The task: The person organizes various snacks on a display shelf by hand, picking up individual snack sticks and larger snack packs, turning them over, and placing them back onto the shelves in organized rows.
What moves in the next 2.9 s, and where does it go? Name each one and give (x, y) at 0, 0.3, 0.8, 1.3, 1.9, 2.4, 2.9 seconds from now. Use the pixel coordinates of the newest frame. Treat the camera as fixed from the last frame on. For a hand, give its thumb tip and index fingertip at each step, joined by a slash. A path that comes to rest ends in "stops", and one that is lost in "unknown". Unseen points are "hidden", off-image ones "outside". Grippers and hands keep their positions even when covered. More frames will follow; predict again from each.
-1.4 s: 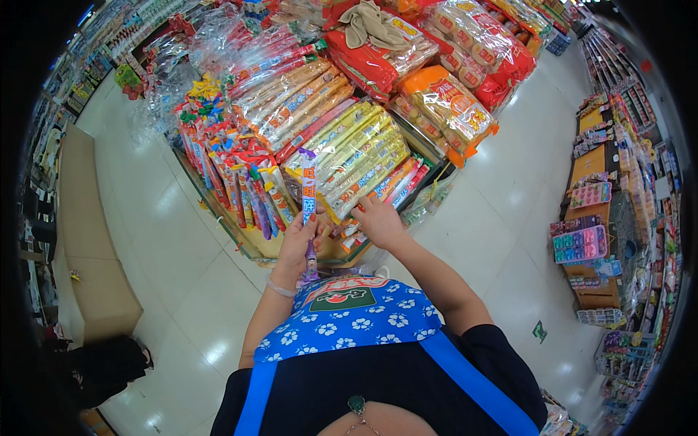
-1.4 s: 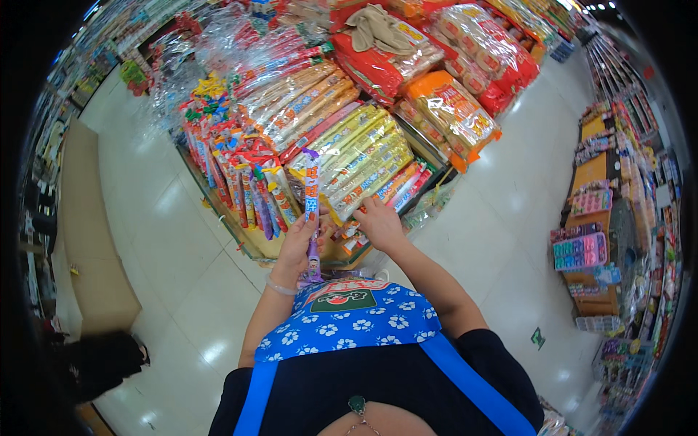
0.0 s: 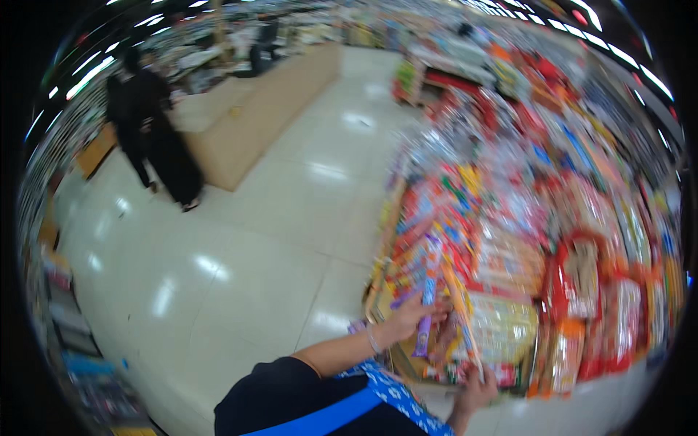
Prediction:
purple snack stick: (429, 294) (442, 329) (426, 353) (410, 290) (423, 282) (417, 276) (417, 276)
orange snack stick: (462, 318) (455, 358) (437, 332) (420, 306) (429, 305) stops
left hand: (431, 299)/(436, 274) (429, 344)/(444, 325) (421, 373)/(440, 358) (388, 312)/(392, 289) (412, 295)/(407, 269) (443, 234)/(437, 214) (453, 243)/(452, 215)
right hand: (452, 356)/(462, 342) (470, 352)/(479, 335) (455, 360)/(460, 338) (439, 294)/(445, 286) (443, 309)/(447, 300) (418, 360)/(421, 355) (421, 323)/(445, 315)

